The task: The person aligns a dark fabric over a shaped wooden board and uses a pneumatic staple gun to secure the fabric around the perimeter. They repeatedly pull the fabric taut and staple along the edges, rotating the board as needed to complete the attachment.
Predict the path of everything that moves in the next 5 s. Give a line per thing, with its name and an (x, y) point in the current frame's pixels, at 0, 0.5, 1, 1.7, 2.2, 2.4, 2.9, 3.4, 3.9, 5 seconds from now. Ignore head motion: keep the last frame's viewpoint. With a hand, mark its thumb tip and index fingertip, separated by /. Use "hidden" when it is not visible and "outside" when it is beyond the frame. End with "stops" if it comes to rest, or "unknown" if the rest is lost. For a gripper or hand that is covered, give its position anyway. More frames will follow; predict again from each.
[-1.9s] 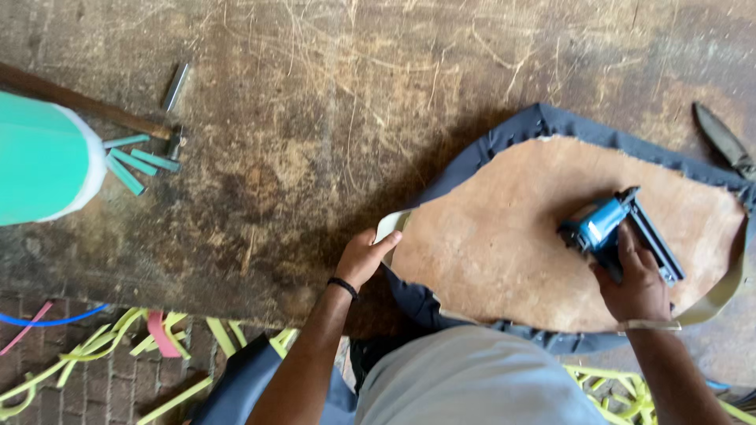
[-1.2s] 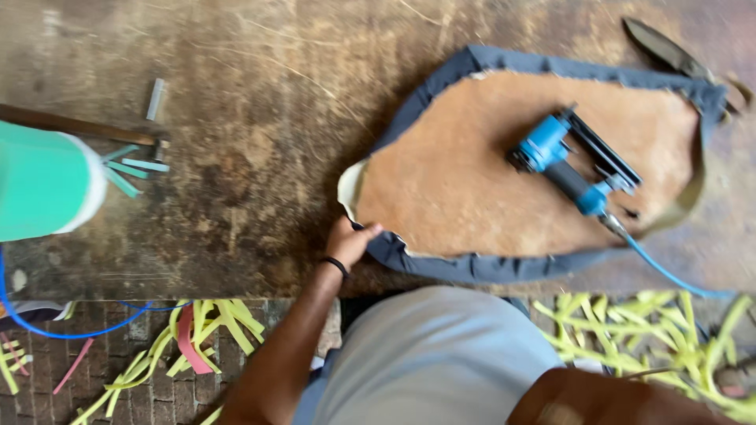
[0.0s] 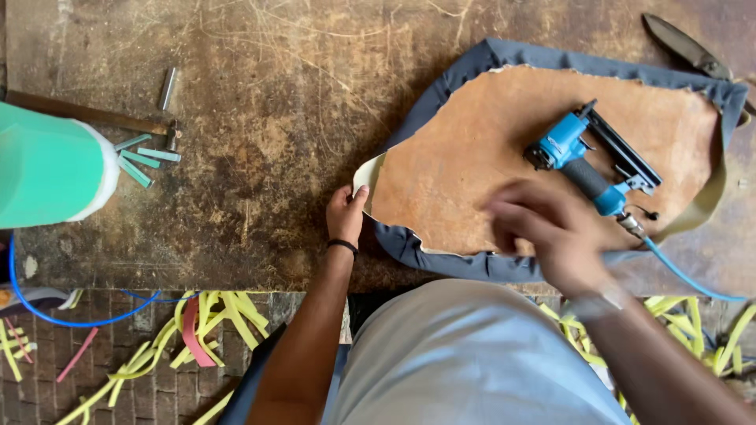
wooden board with dark fabric cover: (546, 161) (535, 143) (548, 141) (556, 143) (562, 143) (568, 140) (582, 142) (585, 160) (589, 153) (607, 151)
blue pneumatic staple gun: (588, 157) (588, 157) (588, 157) (578, 133) (425, 167) (420, 167) (507, 147) (507, 155) (483, 132) (519, 151)
left hand: (365, 184)/(357, 185) (365, 175)/(372, 176) (380, 176)/(396, 179) (409, 182)/(409, 181) (414, 190)/(410, 177) (416, 189)/(416, 177) (430, 118)/(449, 123) (450, 149)/(447, 116) (451, 165)/(436, 125) (431, 127)/(442, 128)
right hand: (502, 218)/(490, 221) (368, 166)/(385, 188) (376, 168)/(390, 187) (549, 158)/(580, 113) (405, 184)/(422, 175) (402, 181)/(426, 177) (475, 164)/(505, 168) (478, 168)/(499, 172) (450, 143)/(476, 148) (479, 168)/(510, 171)

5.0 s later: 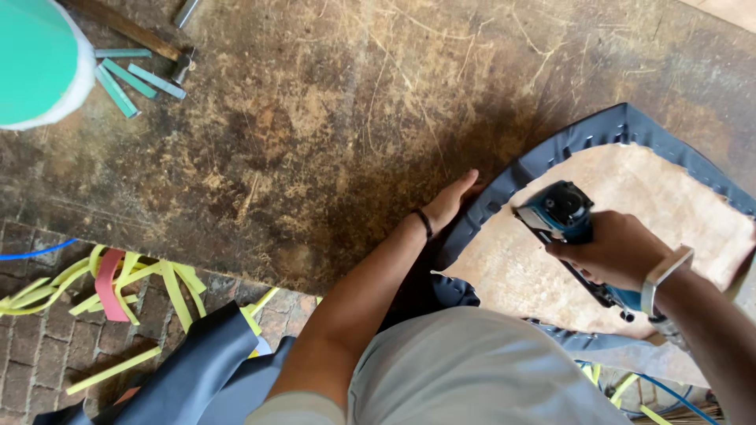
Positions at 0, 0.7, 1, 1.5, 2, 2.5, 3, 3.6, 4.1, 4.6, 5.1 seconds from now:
wooden board with dark fabric cover: (602, 236) (588, 244) (587, 242) (591, 237) (584, 251) stops
blue pneumatic staple gun: (569, 234) (569, 220) (563, 178) (566, 184) (604, 166) (600, 180) (630, 195) (643, 242) (647, 254) (687, 260) (655, 238)
teal-grey staple strip: (157, 81) (157, 81) (157, 81) (157, 81) (157, 81) (157, 81) (223, 91) (257, 92) stops
teal-grey staple strip: hidden hidden hidden hidden hidden hidden hidden (379, 97) (618, 218) hidden hidden
left hand: (472, 169)/(474, 169) (516, 194)/(507, 169) (511, 197)/(503, 156) (496, 226)/(484, 168) (549, 202)/(535, 142) (251, 119)/(253, 82) (219, 97)/(216, 85) (379, 104)/(369, 91) (588, 232)/(585, 222) (515, 253)/(529, 254) (585, 215)/(584, 258)
right hand: (541, 246)/(569, 258) (552, 236)/(572, 247) (547, 196)/(569, 209) (542, 199)/(565, 210) (587, 174)/(565, 153) (604, 192)/(591, 174) (628, 212)/(609, 196) (627, 244)/(608, 220) (630, 252)/(610, 228) (670, 262)/(656, 238) (642, 244)/(618, 225)

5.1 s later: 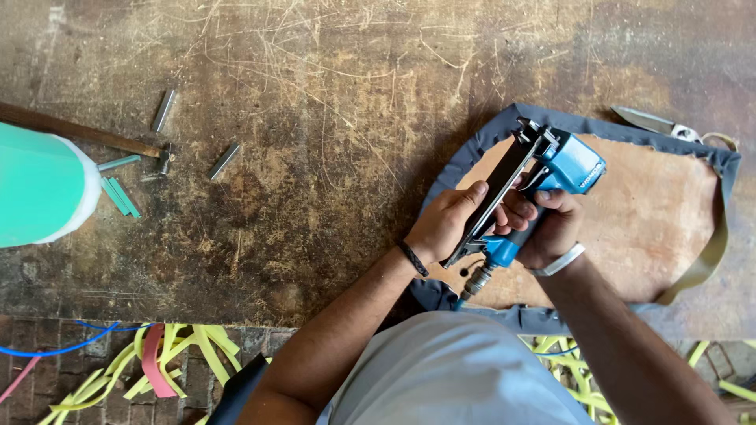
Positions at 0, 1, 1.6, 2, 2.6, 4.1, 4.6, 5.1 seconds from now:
wooden board with dark fabric cover: (575, 222) (564, 215) (565, 218) (566, 217) (576, 210) (534, 248) (535, 259) (548, 257)
blue pneumatic staple gun: (537, 187) (452, 176) (457, 162) (460, 168) (581, 193) (535, 195) (535, 195) (544, 192)
left hand: (482, 184)/(502, 222) (433, 173)/(430, 182) (424, 177)/(425, 181) (424, 181)/(426, 184) (445, 235)/(419, 206) (378, 164)/(399, 153) (400, 169)/(409, 187) (408, 189)/(409, 189)
right hand: (546, 195)/(524, 185) (459, 190)/(479, 192) (468, 172)/(491, 179) (471, 180)/(494, 186) (588, 225)/(593, 178) (396, 140)/(395, 157) (409, 180)/(414, 196) (546, 231)/(570, 185)

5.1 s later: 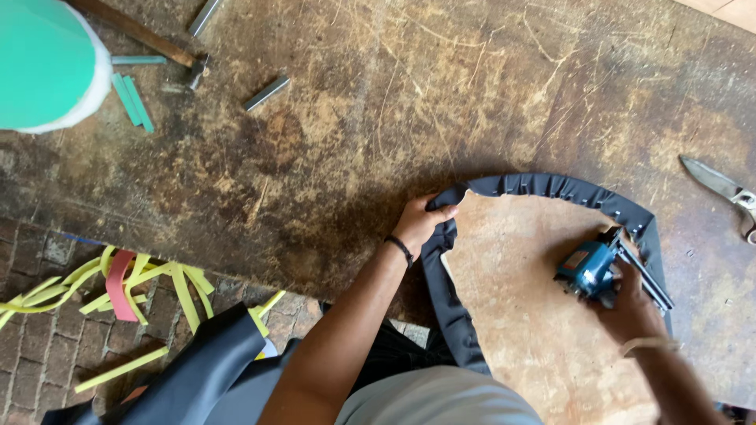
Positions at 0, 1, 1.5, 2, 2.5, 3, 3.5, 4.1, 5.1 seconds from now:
wooden board with dark fabric cover: (553, 309) (548, 332) (544, 329) (556, 345) (554, 337) (554, 337) (559, 337) (563, 337) (533, 245)
blue pneumatic staple gun: (605, 272) (456, 227) (533, 277) (528, 290) (501, 258) (478, 266) (477, 259) (508, 246) (735, 310)
left hand: (455, 211)/(454, 209) (451, 223)/(455, 209) (464, 213)/(481, 230) (473, 244)/(479, 222) (472, 250)/(476, 216) (462, 251)/(472, 224) (458, 260)/(472, 222) (453, 256)/(468, 215) (355, 253)/(341, 220)
right hand: (580, 301)/(622, 263) (461, 226)/(474, 234) (517, 281)/(532, 300) (509, 295)/(528, 311) (492, 263)/(512, 280) (475, 265)/(492, 277) (478, 262)/(499, 274) (503, 246)/(523, 259) (684, 315)/(717, 305)

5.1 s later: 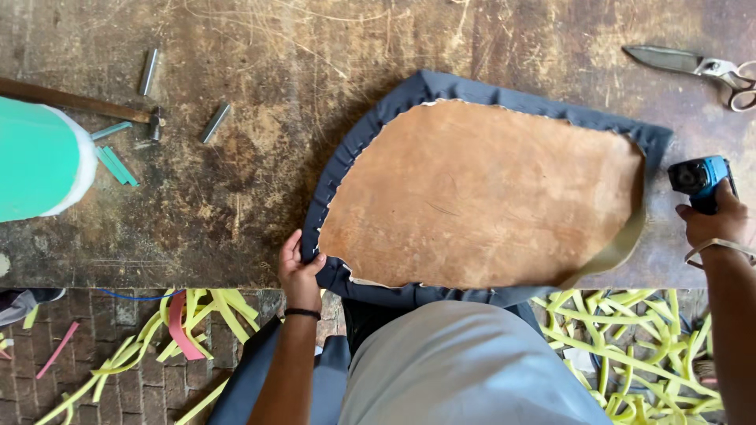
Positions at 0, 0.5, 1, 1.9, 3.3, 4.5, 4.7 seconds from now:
wooden board with dark fabric cover: (484, 192) (473, 215) (570, 150) (463, 303) (464, 302) (453, 315) (455, 309)
blue pneumatic staple gun: (704, 184) (728, 286) (728, 286) (728, 286) (714, 271) (620, 398) (575, 359)
left hand: (321, 256)/(300, 230) (331, 237)/(300, 214) (400, 321)/(396, 299) (345, 202)/(386, 194) (447, 225)/(472, 153) (459, 237)/(485, 151) (457, 247)/(478, 154)
right hand: (675, 209)/(705, 187) (589, 260)/(571, 282) outside (513, 231)/(460, 258) (667, 265)/(724, 261) (539, 268)/(567, 279) (520, 279)/(548, 297)

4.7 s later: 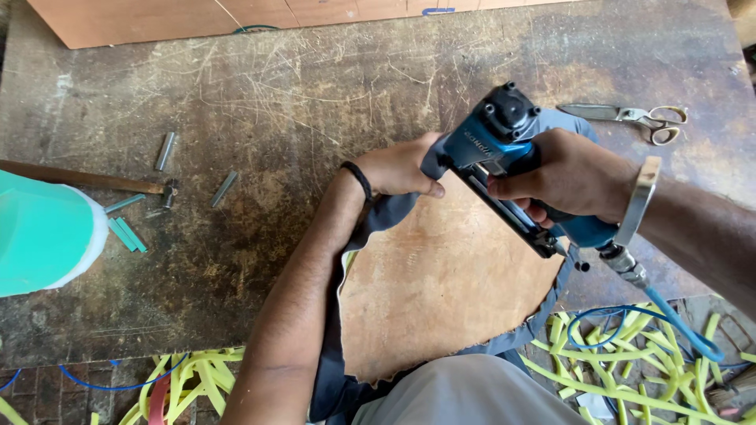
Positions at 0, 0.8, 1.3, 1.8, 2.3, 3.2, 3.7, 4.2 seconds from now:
wooden board with dark fabric cover: (455, 260) (459, 260) (452, 250) (455, 243) (456, 231) (477, 216) (472, 210) (461, 197)
blue pneumatic staple gun: (514, 163) (512, 199) (473, 177) (446, 197) (454, 209) (415, 186) (469, 167) (469, 171)
left hand: (447, 203)/(452, 141) (421, 208)/(427, 155) (420, 213)/(414, 154) (386, 215)/(406, 175) (397, 216)/(395, 172) (412, 218)/(398, 173) (339, 214)/(375, 205) (332, 217)/(364, 207)
right hand: (494, 198)/(516, 210) (502, 235)/(521, 229) (461, 205)/(485, 212) (440, 227)/(463, 233) (451, 242)/(487, 244) (416, 211)/(445, 213) (469, 193)/(484, 175) (363, 221)/(369, 239)

